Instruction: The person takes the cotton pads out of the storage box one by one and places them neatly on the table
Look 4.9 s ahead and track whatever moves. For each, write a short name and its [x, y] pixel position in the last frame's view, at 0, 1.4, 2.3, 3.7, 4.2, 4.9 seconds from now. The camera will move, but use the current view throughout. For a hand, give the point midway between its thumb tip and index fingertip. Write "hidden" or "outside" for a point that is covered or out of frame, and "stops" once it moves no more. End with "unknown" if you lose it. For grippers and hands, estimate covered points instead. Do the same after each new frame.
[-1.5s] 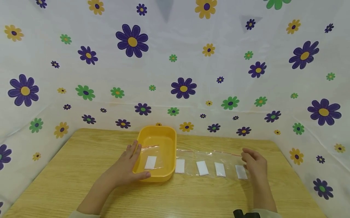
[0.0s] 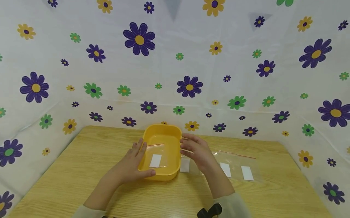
clear zip bag with white cotton pad: [156, 157] [156, 157] [154, 157] [152, 155] [172, 146] [187, 153]
right hand: [176, 136] [158, 137] [158, 138] [150, 143] [168, 134] [187, 141]

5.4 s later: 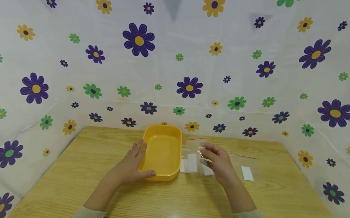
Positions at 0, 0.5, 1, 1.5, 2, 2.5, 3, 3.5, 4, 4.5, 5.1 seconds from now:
clear zip bag with white cotton pad: [195, 156] [204, 157] [210, 157] [213, 158] [219, 159] [228, 160] [237, 158] [244, 160] [252, 161] [259, 163] [266, 165]
right hand: [194, 145] [202, 146] [208, 146] [211, 147] [216, 148] [224, 149] [233, 147] [241, 147] [249, 149] [254, 150] [260, 153]

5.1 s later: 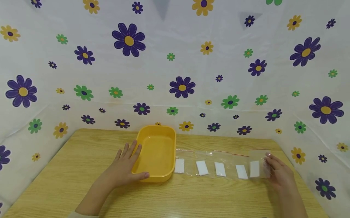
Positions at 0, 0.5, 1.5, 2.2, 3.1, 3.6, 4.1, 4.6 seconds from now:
clear zip bag with white cotton pad: [259, 163] [266, 165] hidden [266, 171] [267, 175] stops

